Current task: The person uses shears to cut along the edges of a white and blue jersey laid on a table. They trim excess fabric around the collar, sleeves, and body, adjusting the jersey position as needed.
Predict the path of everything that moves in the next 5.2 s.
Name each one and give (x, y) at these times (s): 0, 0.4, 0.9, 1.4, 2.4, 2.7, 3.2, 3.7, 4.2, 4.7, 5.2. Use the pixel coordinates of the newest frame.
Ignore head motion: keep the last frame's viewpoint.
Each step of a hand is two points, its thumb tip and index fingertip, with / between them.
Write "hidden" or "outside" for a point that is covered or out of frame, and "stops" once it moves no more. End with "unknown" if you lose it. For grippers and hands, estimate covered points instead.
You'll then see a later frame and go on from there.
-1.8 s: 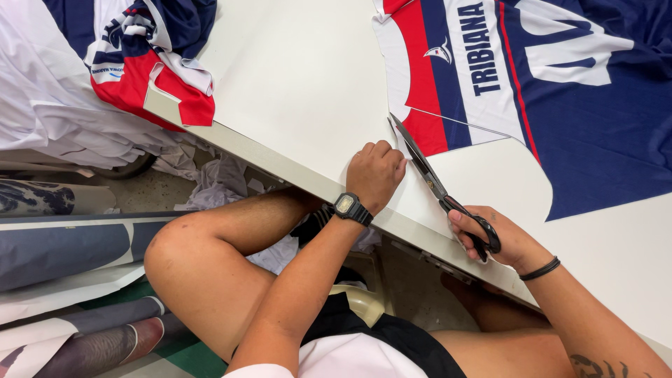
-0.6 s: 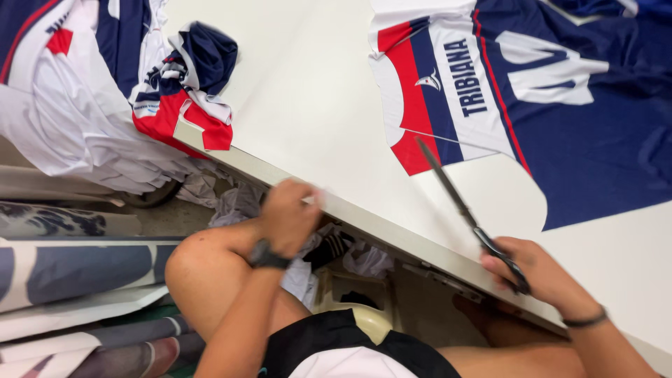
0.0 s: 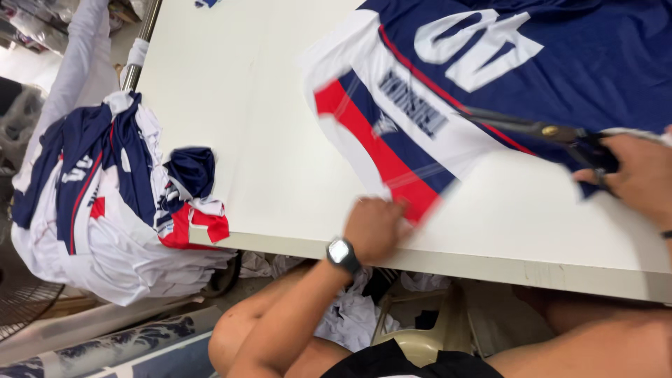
black-handled tailor's shears: (556, 133) (614, 105) (625, 86) (353, 51) (448, 141) (465, 122) (419, 149) (481, 294) (444, 328) (418, 300) (416, 294)
navy, white and red TRIBIANA 40 jersey panel: (472, 79) (479, 82) (346, 45) (332, 52) (372, 113) (371, 112) (359, 113) (303, 146) (263, 168) stops
left hand: (412, 230)/(403, 207) (443, 123)/(439, 93) (289, 51)/(266, 29) (329, 175)/(310, 150) (304, 191)/(280, 176) (331, 199)/(307, 177) (338, 203)/(323, 185) (352, 213)/(345, 195) (367, 215)/(364, 202) stops
right hand: (556, 173)/(591, 160) (561, 180)/(595, 166) (567, 184)/(601, 169) (385, 89)/(402, 62) (468, 186)/(488, 164) (493, 155)/(509, 134) (447, 183)/(459, 164) (488, 364)/(495, 350) outside (415, 347)/(421, 354) (415, 341)/(424, 353)

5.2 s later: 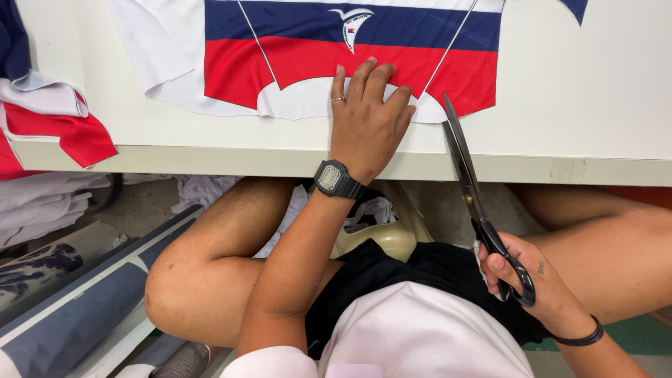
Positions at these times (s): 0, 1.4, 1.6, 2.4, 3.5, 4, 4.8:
black-handled tailor's shears: (474, 204) (480, 202) (484, 202) (510, 192) (521, 166) (526, 159) (534, 157)
right hand: (492, 256)/(480, 261) (499, 249)/(494, 261) (501, 249)/(504, 263) (519, 235)/(540, 242) (537, 208)/(565, 218) (539, 199)/(577, 206) (555, 193)/(581, 197)

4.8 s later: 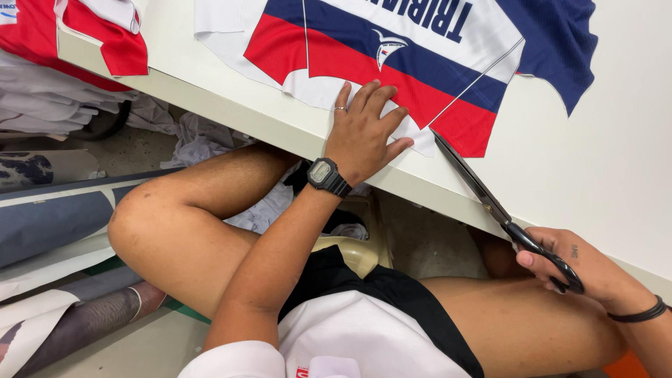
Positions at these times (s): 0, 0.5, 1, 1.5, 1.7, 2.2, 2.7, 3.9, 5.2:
black-handled tailor's shears: (499, 214) (499, 209) (501, 207) (501, 208) (498, 206) (498, 205) (500, 207) (625, 166) (483, 194)
navy, white and red TRIBIANA 40 jersey panel: (418, 26) (418, 26) (418, 26) (418, 26) (418, 26) (418, 26) (418, 26) (584, 59) (534, 70)
left hand: (408, 144)/(401, 113) (408, 145)/(400, 113) (406, 145)/(400, 113) (406, 143)/(400, 111) (405, 144)/(399, 112) (406, 142)/(398, 111) (406, 142)/(399, 109) outside (389, 145)/(384, 145)
right hand: (507, 250)/(527, 261) (506, 245)/(528, 255) (506, 243)/(528, 252) (512, 243)/(529, 256) (514, 242)/(529, 255) (504, 242)/(527, 254) (519, 245)/(532, 256) (568, 229)/(598, 221) (524, 244)/(522, 241)

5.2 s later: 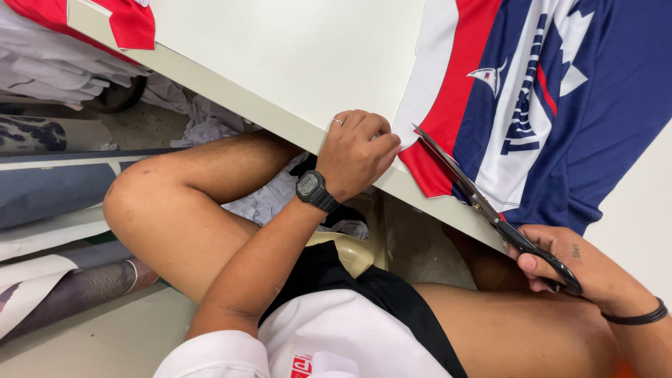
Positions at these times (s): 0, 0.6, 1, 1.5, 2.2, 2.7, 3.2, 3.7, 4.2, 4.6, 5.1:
black-handled tailor's shears: (483, 206) (486, 199) (494, 199) (490, 192) (542, 182) (639, 89) (649, 53) (465, 280) (436, 269) (432, 259) (433, 248)
navy, white and red TRIBIANA 40 jersey panel: (551, 89) (551, 89) (551, 89) (551, 89) (552, 69) (553, 60) (589, 47) (584, 88) (532, 92) stops
left hand: (396, 146)/(391, 145) (393, 146)/(389, 147) (394, 145)/(390, 146) (390, 143)/(386, 145) (400, 59)/(399, 43) (419, 108)/(417, 87) outside (424, 188)/(436, 159) (420, 187)/(428, 161) stops
right hand: (518, 259)/(517, 256) (518, 248)/(521, 246) (518, 241)/(530, 244) (511, 236)/(528, 239) (504, 238)/(542, 228) (596, 154)/(648, 158) (580, 123)/(648, 118) (471, 341)/(453, 330) (433, 330)/(417, 324) (427, 316)/(411, 309) (423, 297)/(415, 302)

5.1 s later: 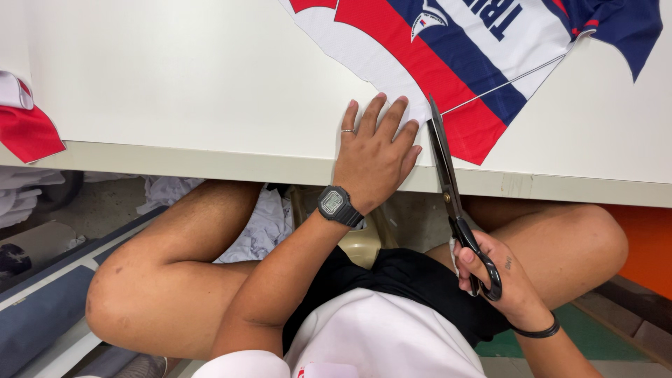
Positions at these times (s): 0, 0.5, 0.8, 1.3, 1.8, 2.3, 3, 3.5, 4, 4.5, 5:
black-handled tailor's shears: (452, 201) (454, 201) (459, 201) (472, 196) (477, 187) (475, 173) (487, 166) (480, 143) (483, 140) (475, 122) (473, 114)
right hand: (461, 249)/(454, 256) (472, 249)/(458, 255) (474, 248)/(465, 256) (484, 243)/(489, 255) (497, 231)/(494, 243) (493, 217)/(503, 232) (505, 208)/(519, 223) (503, 180)/(511, 194) (502, 180)/(527, 192) (507, 157)/(514, 173) (500, 149)/(527, 163)

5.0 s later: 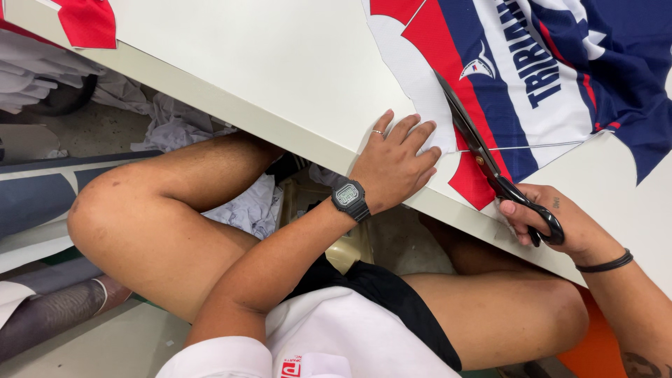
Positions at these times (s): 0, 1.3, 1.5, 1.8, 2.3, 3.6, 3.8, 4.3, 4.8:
black-handled tailor's shears: (486, 163) (487, 139) (492, 132) (491, 114) (490, 110) (484, 103) (485, 103) (490, 92) (483, 83)
left hand: (432, 170)/(433, 151) (430, 170)/(433, 151) (430, 170)/(432, 151) (430, 168)/(432, 150) (429, 167)/(430, 149) (404, 121)/(398, 73) stops
right hand: (500, 201)/(517, 222) (507, 176)/(524, 193) (520, 167)/(526, 183) (525, 148)/(525, 162) (522, 142)/(535, 159) (519, 132)/(532, 154) (514, 132)/(534, 151) (516, 130)/(539, 139) (517, 110)/(526, 122)

